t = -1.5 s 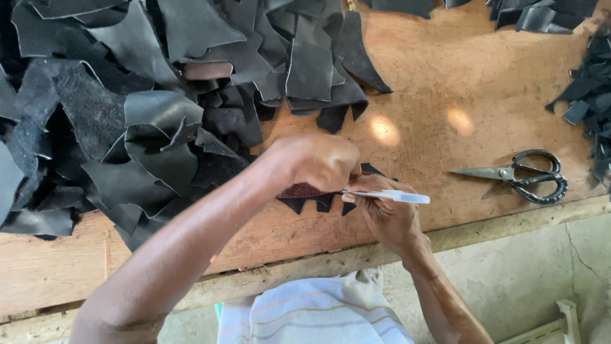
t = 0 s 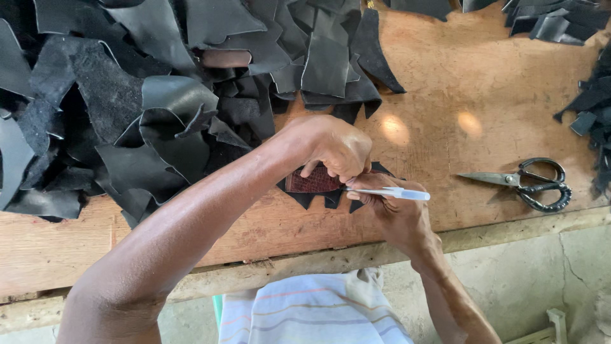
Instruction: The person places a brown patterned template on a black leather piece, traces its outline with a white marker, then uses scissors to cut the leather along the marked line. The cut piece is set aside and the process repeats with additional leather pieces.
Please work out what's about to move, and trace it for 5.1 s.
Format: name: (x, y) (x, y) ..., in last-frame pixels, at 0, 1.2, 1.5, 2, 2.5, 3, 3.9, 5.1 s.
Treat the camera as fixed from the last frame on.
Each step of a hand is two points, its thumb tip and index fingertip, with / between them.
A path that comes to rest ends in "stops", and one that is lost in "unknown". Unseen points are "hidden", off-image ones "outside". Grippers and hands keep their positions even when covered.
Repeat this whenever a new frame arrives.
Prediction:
white marker pen: (391, 193) (334, 207) (444, 180) (371, 162) (510, 113) (432, 167) (396, 164) (396, 168)
brown patterned template: (320, 181) (344, 180) (364, 183) (367, 178) (409, 156) (443, 141) stops
black leather piece: (361, 191) (385, 189) (368, 197) (375, 194) (378, 183) (359, 180) (355, 181) (353, 182)
black leather piece: (310, 198) (287, 186) (309, 199) (344, 196) (343, 183) (336, 190) (332, 188) (330, 188)
left hand: (339, 179)/(359, 176) (337, 174)/(350, 182) (345, 177)/(357, 178) (331, 189)/(356, 161) (334, 196)/(353, 142) (332, 197)/(346, 174) (328, 196)/(345, 173) (327, 195)/(343, 170)
right hand: (356, 193)/(351, 182) (297, 204)/(299, 194) (410, 177)/(400, 177) (373, 198)/(386, 165) (485, 150)/(493, 134) (415, 175)/(385, 180) (360, 162)/(363, 158) (359, 165)/(363, 159)

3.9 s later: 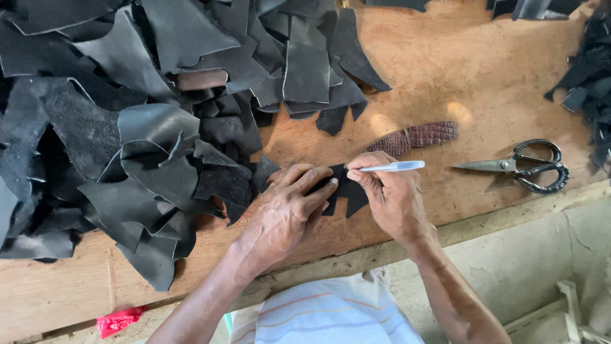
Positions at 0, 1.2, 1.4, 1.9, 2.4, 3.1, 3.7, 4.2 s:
white marker pen: (388, 167) (388, 170) (386, 184) (381, 74) (367, 78) stops
black-handled scissors: (514, 166) (514, 166) (514, 166) (514, 166) (514, 166) (525, 227) (408, 202) (378, 186)
black leather piece: (347, 189) (346, 190) (343, 190) (370, 188) (380, 188) (389, 152) (343, 100) (333, 101)
black leather piece: (325, 199) (324, 199) (324, 200) (310, 191) (261, 210) stops
left hand: (322, 208)/(336, 182) (320, 207)/(334, 180) (321, 208)/(335, 181) (308, 216)/(315, 187) (353, 205)/(360, 174) (381, 171)/(375, 160) (351, 119)/(348, 93) (347, 120)/(339, 96)
right hand: (350, 171)/(353, 165) (350, 172)/(353, 166) (345, 184)/(347, 179) (378, 111)/(391, 100) (535, 152)/(529, 140) (525, 257)/(516, 231) (387, 251)/(395, 237) (358, 223)/(368, 219)

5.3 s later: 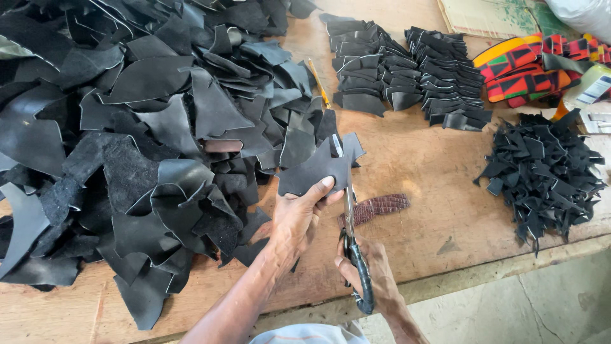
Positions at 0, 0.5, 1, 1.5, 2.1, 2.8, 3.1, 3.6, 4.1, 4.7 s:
black-handled scissors: (349, 234) (349, 235) (353, 227) (353, 233) (366, 252) (382, 278) (379, 270) (387, 264) (414, 264) (427, 247)
black leather piece: (320, 168) (320, 170) (324, 179) (324, 182) (335, 171) (357, 211) (348, 192) (356, 203) (344, 204) (330, 258)
left hand: (329, 181)/(323, 167) (329, 183)/(324, 168) (336, 192)/(335, 182) (339, 193)/(334, 179) (327, 180)/(339, 177) (317, 229)/(320, 234) (351, 210)/(349, 201) (367, 225)/(365, 211) (337, 215)/(333, 198) (256, 229)/(249, 197)
right hand: (338, 259)/(343, 261) (337, 261)/(338, 261) (337, 249)/(344, 253) (337, 250)/(337, 256) (346, 275)/(352, 281) (364, 300)/(366, 306) (359, 293)/(362, 301) (368, 281)/(370, 280) (389, 285)/(390, 281) (400, 269)/(400, 265)

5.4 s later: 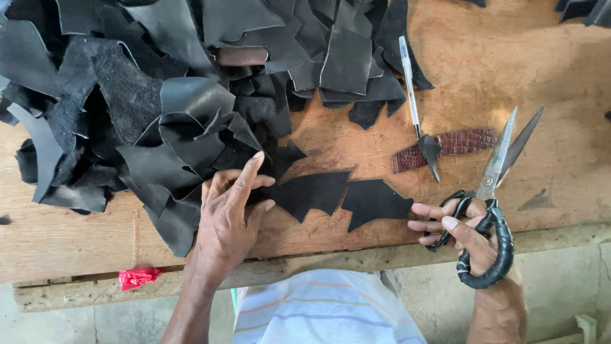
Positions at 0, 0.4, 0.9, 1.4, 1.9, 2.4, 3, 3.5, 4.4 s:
left hand: (269, 206)/(258, 153) (296, 222)/(278, 153) (304, 226)/(287, 152) (244, 191)/(206, 147) (177, 189)/(174, 152) (150, 194)/(176, 156) (183, 194)/(195, 159) (313, 230)/(294, 156) (320, 222)/(303, 156)

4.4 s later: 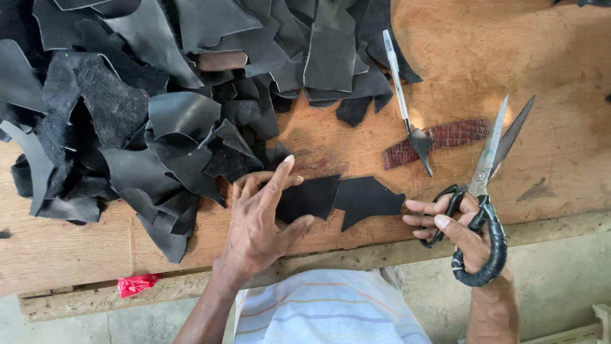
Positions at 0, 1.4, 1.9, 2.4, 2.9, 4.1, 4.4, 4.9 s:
black-handled scissors: (478, 185) (414, 219) (413, 215) (407, 212) (408, 206) (409, 201) (408, 200) (401, 197)
black leather piece: (367, 200) (389, 99) (389, 99) (388, 99) (389, 98) (395, 109) (392, 111) (385, 110)
left hand: (310, 222)/(288, 157) (385, 131)/(378, 109) (386, 136)/(379, 118) (386, 134)/(379, 112) (386, 134)/(381, 110) (394, 153)/(388, 103) (393, 154)/(388, 101) (378, 146)/(380, 97)
right hand: (444, 217)/(441, 210) (387, 254)/(398, 249) (383, 241)/(396, 241) (380, 240)/(392, 239) (384, 235)/(391, 234) (376, 226)/(388, 226) (381, 227)/(389, 227) (378, 226)/(383, 225)

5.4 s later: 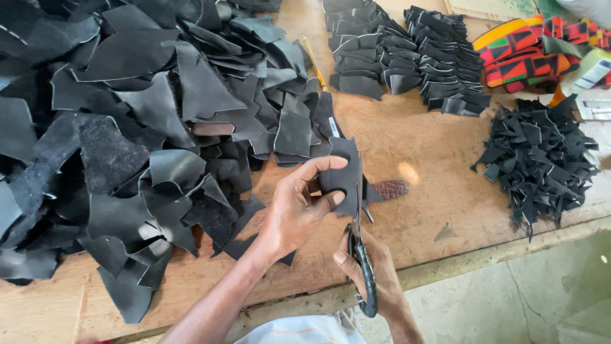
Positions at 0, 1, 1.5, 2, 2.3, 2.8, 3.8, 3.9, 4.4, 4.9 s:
black-handled scissors: (357, 232) (358, 234) (365, 235) (369, 238) (377, 248) (372, 255) (365, 247) (364, 246) (363, 254) (397, 237)
black leather piece: (343, 177) (342, 181) (351, 197) (352, 201) (338, 195) (346, 207) (341, 192) (343, 199) (344, 217) (351, 256)
left hand: (342, 199)/(344, 166) (340, 201)/(345, 166) (348, 214)/(354, 185) (358, 209)/(349, 173) (340, 197)/(345, 191) (355, 215)/(359, 213) (346, 204)/(345, 179) (349, 211)/(348, 186) (349, 232)/(349, 211) (350, 270)/(346, 261)
right hand: (335, 254)/(345, 256) (342, 257)/(347, 258) (343, 254)/(348, 256) (347, 255)/(356, 261) (362, 281)/(372, 273) (363, 284)/(373, 289) (348, 275)/(361, 273) (349, 276)/(361, 273) (349, 285)/(363, 284) (366, 262)/(371, 255)

